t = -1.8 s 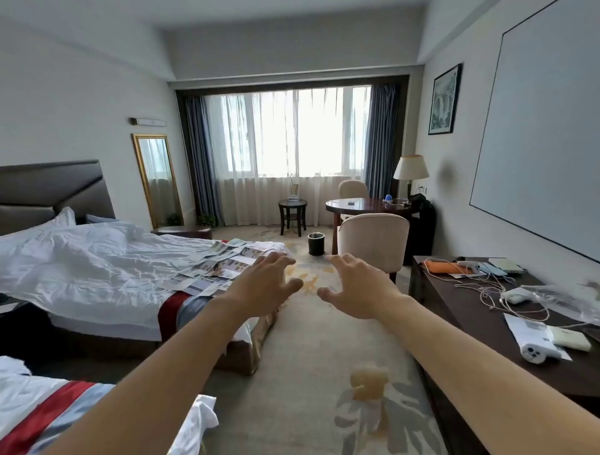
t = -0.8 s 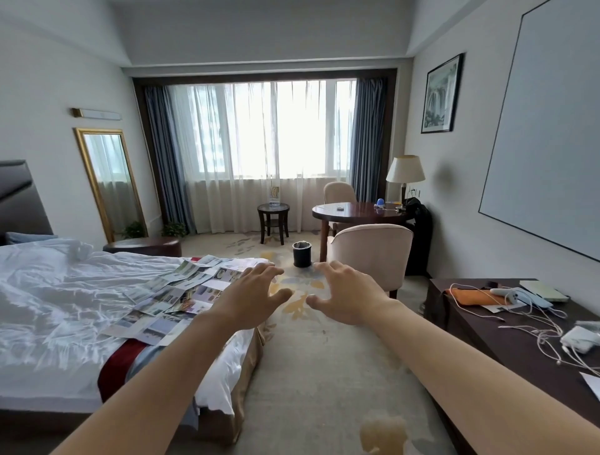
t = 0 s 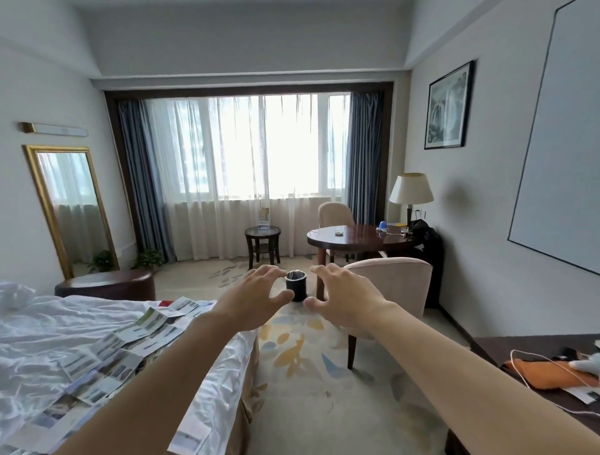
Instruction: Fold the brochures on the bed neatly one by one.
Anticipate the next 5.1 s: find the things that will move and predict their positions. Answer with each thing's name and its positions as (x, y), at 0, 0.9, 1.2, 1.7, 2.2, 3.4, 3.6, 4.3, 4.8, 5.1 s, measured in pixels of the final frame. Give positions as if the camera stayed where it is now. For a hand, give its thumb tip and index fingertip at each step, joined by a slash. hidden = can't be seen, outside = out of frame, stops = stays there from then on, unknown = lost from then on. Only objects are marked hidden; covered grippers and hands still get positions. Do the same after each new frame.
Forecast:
lilac food brochure with crab cover: (188, 433) (188, 433) (188, 433) (188, 433) (188, 433) (188, 433) (193, 336) (197, 326) (202, 324) (205, 318)
left hand: (292, 290)/(286, 270) (281, 225)/(277, 219) (278, 220)/(276, 215) (253, 213)/(250, 209) (207, 233)/(199, 232) (164, 360)/(152, 366) (156, 378)/(138, 386) (166, 357)/(158, 362) (173, 350)/(160, 359) (183, 336)/(172, 341)
right hand: (303, 298)/(311, 266) (292, 226)/(295, 214) (284, 219)/(286, 210) (256, 214)/(256, 207) (211, 237)/(206, 232) (174, 346)/(163, 348) (173, 350)/(162, 350) (176, 341)/(165, 340) (185, 335)/(175, 337) (192, 322)/(184, 324)

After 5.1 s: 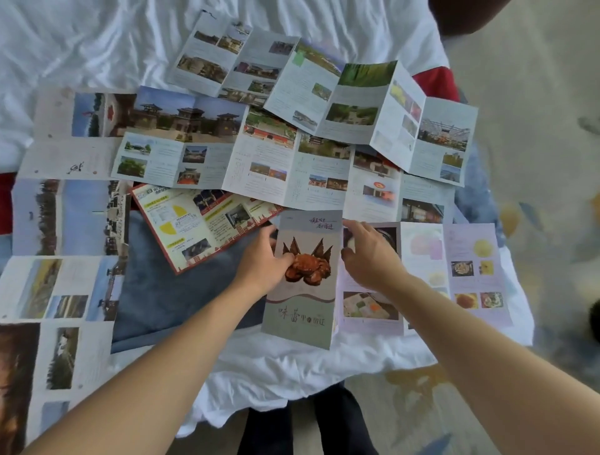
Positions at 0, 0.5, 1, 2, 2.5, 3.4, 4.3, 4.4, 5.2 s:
lilac food brochure with crab cover: (375, 280) (426, 278) (451, 287) (480, 272) (484, 271) (471, 286) (271, 317) (266, 316) (270, 305)
left hand: (293, 252)/(280, 226) (355, 263)/(336, 241) (341, 265)/(346, 253) (409, 241)/(411, 234) (423, 240)/(421, 236) (446, 271)/(434, 253) (269, 321)/(256, 293) (263, 325)/(246, 291) (270, 323)/(269, 294)
right hand: (348, 248)/(341, 221) (411, 250)/(411, 239) (419, 254)/(420, 240) (482, 243)/(466, 249) (510, 230)/(478, 242) (482, 269)/(483, 253) (290, 300)/(298, 272) (281, 306)/(292, 277) (286, 295)/(279, 263)

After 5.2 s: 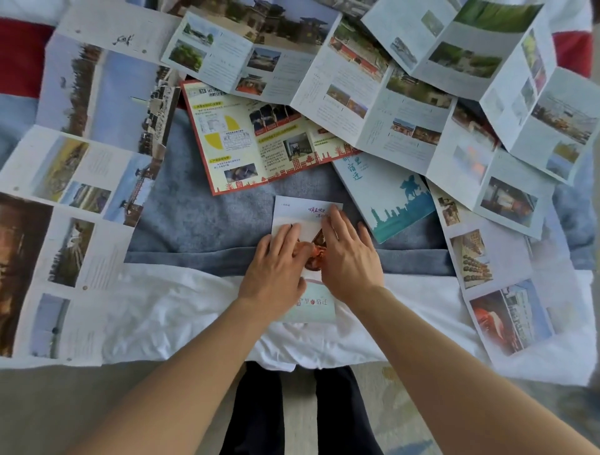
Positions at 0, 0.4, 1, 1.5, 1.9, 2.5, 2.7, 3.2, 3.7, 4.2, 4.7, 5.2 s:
lilac food brochure with crab cover: (307, 260) (306, 260) (330, 293) stops
red fire safety leaflet: (262, 139) (262, 139) (254, 133) (280, 145) (297, 166) (294, 165) (291, 163) (294, 192) (299, 247) (303, 264) stops
left hand: (300, 279)/(307, 247) (299, 257)/(299, 237) (242, 182)/(223, 164) (225, 157)/(219, 146) (262, 201)/(264, 190) (275, 194)/(257, 170) (285, 196)/(270, 176) (278, 208)/(265, 177) (282, 257)/(285, 232) (299, 282)/(294, 254) (297, 292)/(300, 245) (298, 289)/(300, 244)
right hand: (327, 254)/(328, 216) (319, 248)/(321, 216) (279, 184)/(297, 155) (287, 211)/(294, 189) (302, 237)/(292, 234) (321, 191)/(349, 171) (303, 187)/(327, 183) (304, 241)/(294, 222) (321, 265)/(320, 229) (319, 272)/(323, 242) (313, 268)/(308, 225) (322, 243)/(321, 220)

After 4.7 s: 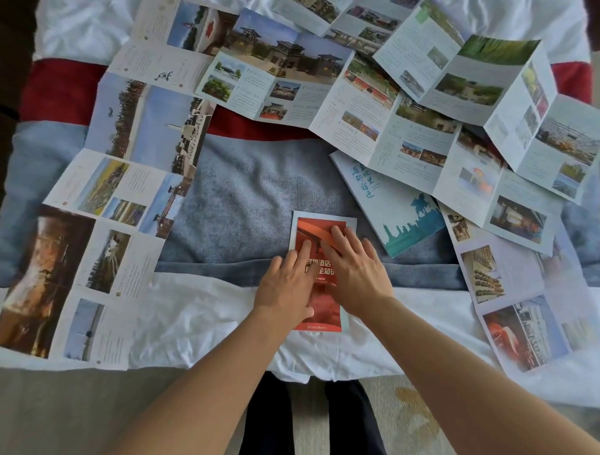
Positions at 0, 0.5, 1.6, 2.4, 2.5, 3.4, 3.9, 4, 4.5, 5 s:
pale green brochure with horse statue cover: (382, 131) (382, 131) (382, 131) (379, 130) (381, 130) (397, 159) (397, 164) (400, 164) (426, 169) (410, 167)
left hand: (313, 304)/(316, 258) (314, 300)/(316, 257) (359, 210)/(358, 211) (338, 131)/(339, 129) (343, 132)/(343, 130) (295, 194)/(301, 201) (266, 185)/(270, 183) (283, 180)/(287, 177) (359, 188)/(350, 182) (313, 183)/(315, 166)
right hand: (328, 281)/(324, 239) (337, 256)/(336, 235) (403, 239)/(399, 207) (393, 207)/(398, 185) (395, 201)/(403, 181) (375, 211)/(374, 180) (376, 217)/(377, 191) (373, 217)/(376, 189) (373, 229)/(368, 196) (400, 237)/(421, 209)

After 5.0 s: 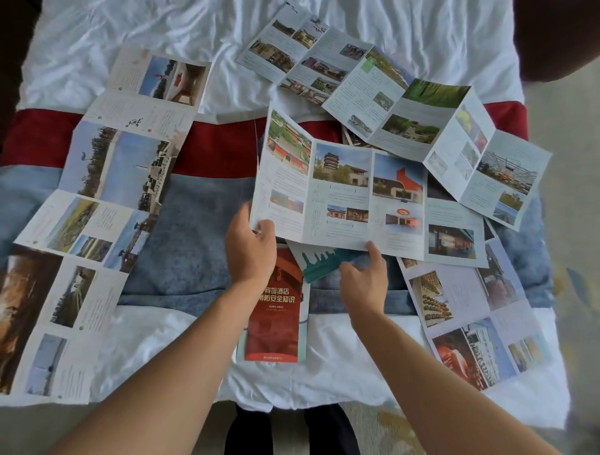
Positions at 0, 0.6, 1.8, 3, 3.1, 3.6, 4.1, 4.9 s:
pale green brochure with horse statue cover: (361, 199) (359, 201) (385, 194) (401, 236) (395, 238) (300, 282) (293, 267) (306, 228)
left hand: (261, 220)/(264, 204) (323, 254)/(324, 226) (374, 250)/(378, 241) (378, 239)/(388, 210) (369, 244)/(378, 219) (276, 279)/(269, 258) (269, 273)/(261, 252) (281, 232)/(275, 207)
right hand: (347, 267)/(368, 239) (348, 275)/(352, 240) (404, 269)/(406, 251) (424, 255)/(437, 235) (420, 257)/(435, 233) (327, 299)/(327, 283) (321, 280)/(318, 264) (330, 244)/(330, 227)

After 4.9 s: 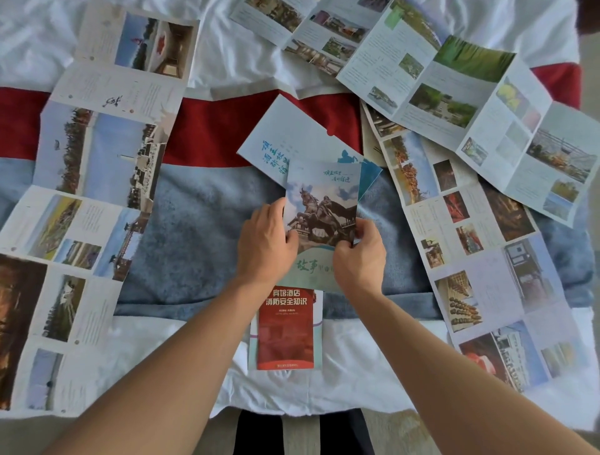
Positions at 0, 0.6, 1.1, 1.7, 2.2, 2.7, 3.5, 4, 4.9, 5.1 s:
pale green brochure with horse statue cover: (320, 225) (291, 286) (294, 290) (294, 295) (297, 297) (317, 267) stops
long white brochure with monument photos and red cover picture: (84, 202) (84, 202) (84, 202) (84, 202) (84, 202) (84, 202) (107, 209) (98, 211) (139, 175) (147, 178)
left hand: (291, 230)/(284, 202) (261, 301)/(254, 268) (276, 312)/(289, 273) (282, 317)/(290, 278) (282, 311)/(282, 276) (126, 315)/(112, 285) outside outside outside (8, 266)/(9, 265)
right hand: (348, 245)/(347, 224) (316, 312)/(324, 269) (306, 313)/(304, 270) (294, 309)/(300, 269) (285, 293)/(293, 259) (135, 317)/(120, 277) (57, 367)/(48, 316) outside/(23, 321) (65, 287)/(56, 259) (67, 272)/(70, 232)

